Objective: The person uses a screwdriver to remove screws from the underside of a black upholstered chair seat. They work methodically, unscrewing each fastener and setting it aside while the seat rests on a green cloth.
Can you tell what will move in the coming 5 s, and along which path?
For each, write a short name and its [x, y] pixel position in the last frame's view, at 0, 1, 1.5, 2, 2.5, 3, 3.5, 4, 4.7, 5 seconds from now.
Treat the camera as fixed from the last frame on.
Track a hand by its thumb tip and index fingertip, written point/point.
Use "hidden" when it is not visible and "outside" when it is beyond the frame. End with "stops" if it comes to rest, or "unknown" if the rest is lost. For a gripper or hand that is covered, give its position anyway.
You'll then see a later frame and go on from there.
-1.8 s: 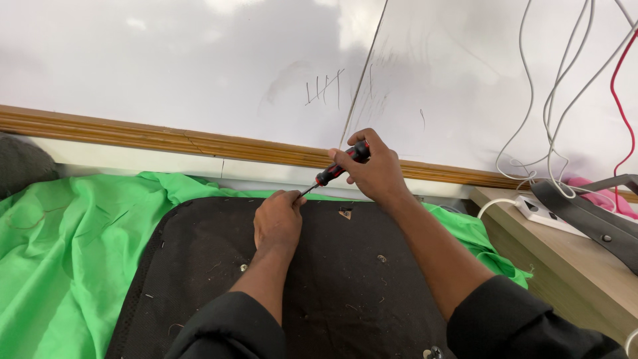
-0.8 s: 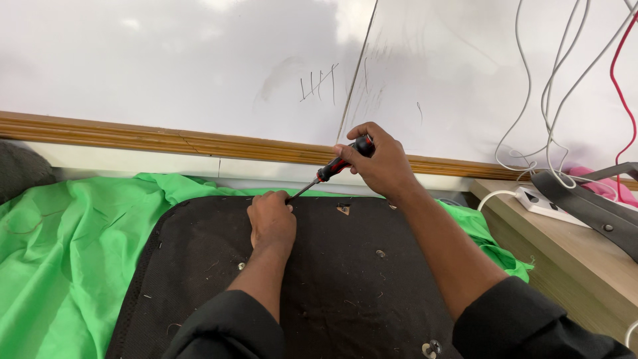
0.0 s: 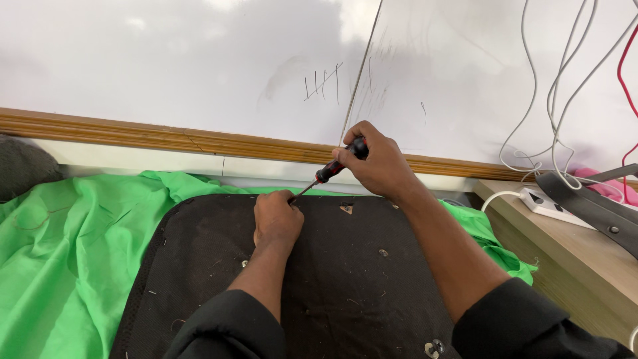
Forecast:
black and red screwdriver: [331, 170] [330, 168] [322, 161] [320, 159] [318, 160] [321, 160] [323, 161] [324, 161] [320, 158] [325, 162]
left hand: [291, 208]/[294, 201] [289, 208]/[293, 200] [292, 203]/[294, 193] [295, 196]/[296, 195] stops
right hand: [333, 152]/[347, 149] [328, 152]/[345, 145] [321, 148]/[330, 130] [320, 146]/[327, 120] [319, 143]/[323, 118] [323, 151]/[327, 118] [330, 145]/[332, 113] [330, 146]/[330, 119] [316, 144]/[330, 116] [321, 143]/[343, 123]

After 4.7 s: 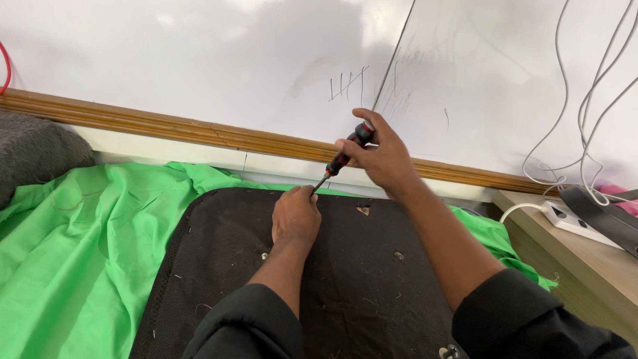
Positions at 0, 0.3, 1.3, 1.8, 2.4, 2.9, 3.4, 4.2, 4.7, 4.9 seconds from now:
right hand: [339, 144]/[354, 118] [344, 144]/[365, 126] [340, 141]/[356, 142] [334, 146]/[356, 131] [340, 145]/[354, 133] [341, 152]/[352, 131] [346, 154]/[352, 133] [348, 150]/[365, 141] [343, 150]/[362, 134] [350, 154]/[355, 124]

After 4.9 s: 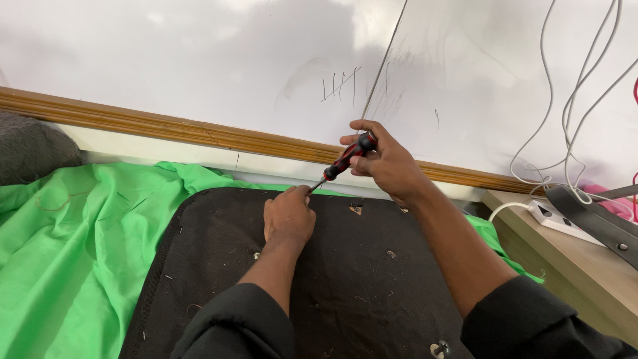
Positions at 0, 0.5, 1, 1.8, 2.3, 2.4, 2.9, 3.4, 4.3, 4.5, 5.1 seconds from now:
left hand: [305, 199]/[309, 197] [305, 199]/[307, 190] [307, 198]/[308, 193] [299, 212]/[305, 194] [299, 213]/[304, 197] [300, 212]/[305, 196] [300, 213]/[305, 196] [299, 213]/[305, 195] [301, 206]/[306, 201] stops
right hand: [346, 155]/[352, 124] [346, 151]/[355, 123] [346, 154]/[366, 121] [349, 152]/[364, 136] [354, 155]/[367, 138] [353, 156]/[367, 137] [348, 159]/[357, 135] [349, 161]/[359, 139] [349, 162]/[361, 145] [349, 162]/[363, 146] [348, 161]/[357, 140]

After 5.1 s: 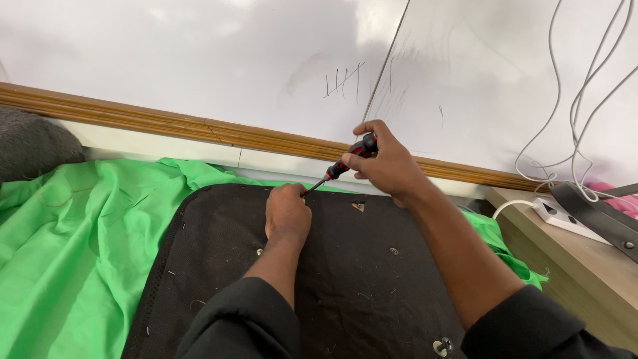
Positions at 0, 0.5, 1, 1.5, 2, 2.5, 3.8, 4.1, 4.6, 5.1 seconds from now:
left hand: [300, 202]/[305, 195] [307, 196]/[307, 194] [310, 193]/[307, 195] [311, 194]/[308, 197] [311, 194]/[307, 197] [309, 195]/[307, 197] [305, 199]/[305, 197] stops
right hand: [348, 157]/[357, 136] [340, 138]/[354, 130] [340, 140]/[354, 128] [341, 147]/[360, 128] [341, 139]/[353, 128] [341, 143]/[356, 131] [346, 147]/[351, 113] [342, 142]/[351, 122] [344, 142]/[353, 131] [337, 152]/[348, 129]

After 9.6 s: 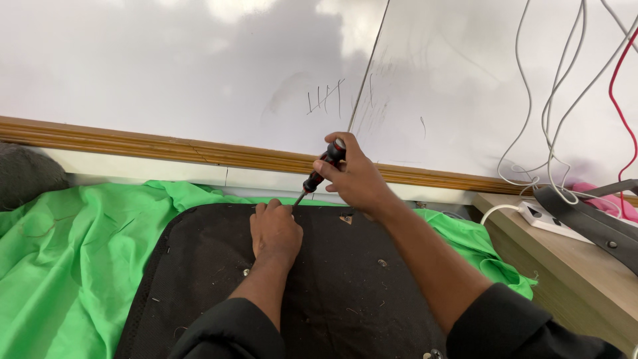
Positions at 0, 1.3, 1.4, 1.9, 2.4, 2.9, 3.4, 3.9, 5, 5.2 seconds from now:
black and red screwdriver: [317, 175] [317, 169] [317, 170] [315, 167] [314, 167] [305, 165] [311, 166] [307, 165] [304, 165] [311, 164]
right hand: [318, 165]/[326, 142] [327, 157]/[327, 123] [328, 159]/[324, 124] [312, 153]/[322, 133] [323, 155]/[323, 123] [303, 153]/[309, 130] [318, 148]/[322, 119] [308, 148]/[311, 128] [301, 152]/[310, 125] [305, 150]/[319, 130]

